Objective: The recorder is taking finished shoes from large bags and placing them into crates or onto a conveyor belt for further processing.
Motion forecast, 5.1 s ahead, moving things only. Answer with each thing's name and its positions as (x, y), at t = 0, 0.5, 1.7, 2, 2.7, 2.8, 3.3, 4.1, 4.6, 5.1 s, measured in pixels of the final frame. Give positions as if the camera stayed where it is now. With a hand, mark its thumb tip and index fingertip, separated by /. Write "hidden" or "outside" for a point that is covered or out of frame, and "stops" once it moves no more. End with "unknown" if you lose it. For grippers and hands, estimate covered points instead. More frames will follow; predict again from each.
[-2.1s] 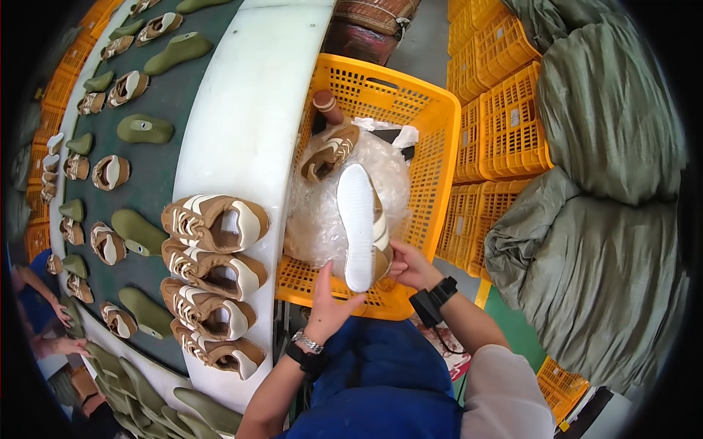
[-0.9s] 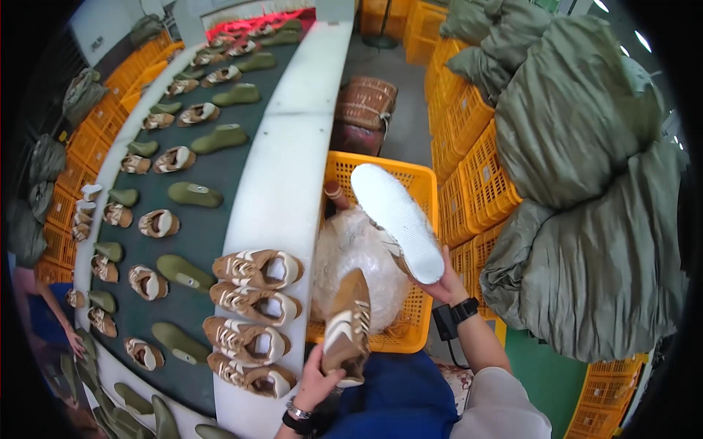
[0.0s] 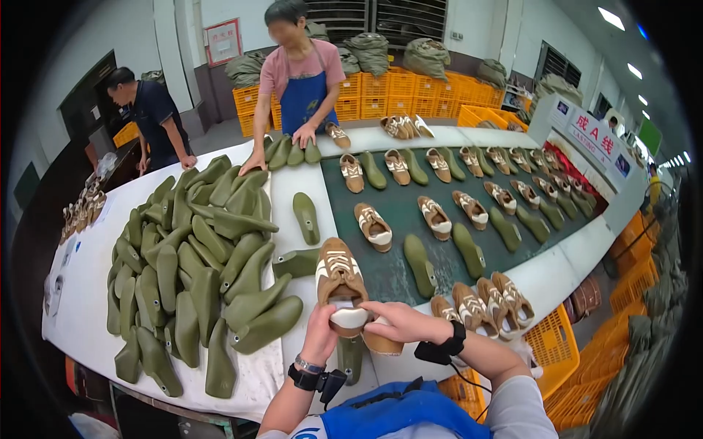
brown and white sneaker: (381, 333) (309, 181) (298, 191) (298, 191) (298, 191) (298, 191) (298, 191) hidden hidden hidden
brown and white sneaker: (341, 285) (300, 157) (277, 164) (277, 164) (277, 164) (277, 164) (277, 164) hidden hidden hidden
brown and white sneaker: (445, 314) (445, 314) (445, 314) (445, 314) (445, 314) (445, 314) (445, 314) (418, 330) (426, 341) (434, 314)
green shoe last: (297, 263) (297, 263) (383, 325) (378, 333) (373, 286) (371, 282) (385, 278) stops
green shoe last: (350, 358) (350, 358) (318, 353) (335, 343) (341, 341) stops
left hand: (332, 305)/(337, 294) (338, 334)/(334, 322) (318, 375)/(310, 354) (343, 364)/(328, 341) (354, 365)/(339, 342) (354, 366)/(339, 344) (349, 364)/(336, 342) (414, 347)/(426, 322) (425, 342)/(432, 325) (418, 338)/(436, 321)
right hand: (368, 327)/(361, 310) (305, 187)/(309, 180) (388, 353)/(377, 355) (384, 372)/(375, 347) (381, 283)/(385, 266) (368, 296)/(374, 273) (397, 329)/(390, 319) (413, 376)/(415, 366) (428, 349)/(426, 319) (437, 336)/(438, 322)

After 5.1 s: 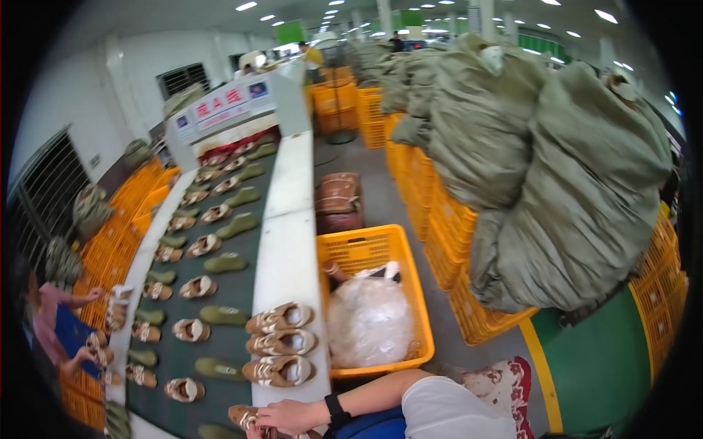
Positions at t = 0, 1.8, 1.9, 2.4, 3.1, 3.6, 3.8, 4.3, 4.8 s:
brown and white sneaker: (253, 420) (182, 425) stops
left hand: outside/(258, 424) outside outside outside outside outside outside (375, 393)/(369, 380) (384, 377)/(382, 367)
right hand: (273, 428)/(258, 424) (203, 435)/(195, 432) (202, 432)/(191, 432) outside outside (395, 356)/(392, 355) (407, 336)/(406, 335) (448, 347)/(445, 348) (480, 337)/(478, 335)

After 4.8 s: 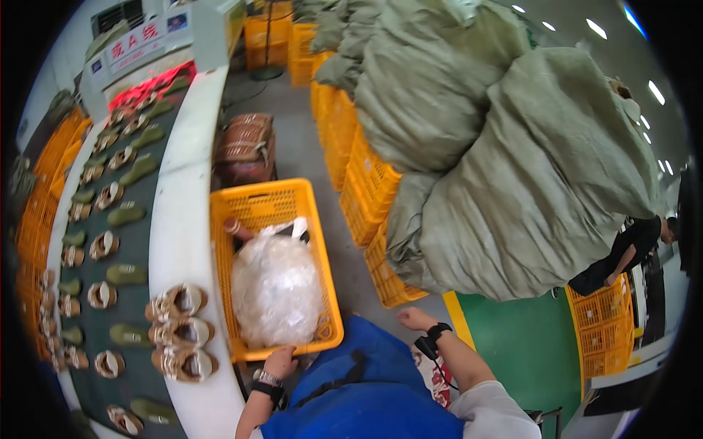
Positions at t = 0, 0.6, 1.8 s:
large green woven sack of shoes: (434, 82) (434, 82) (447, 52)
left hand: (296, 361)/(293, 348) (335, 149)/(339, 130) outside
right hand: (400, 317)/(398, 314) (465, 12)/outside outside

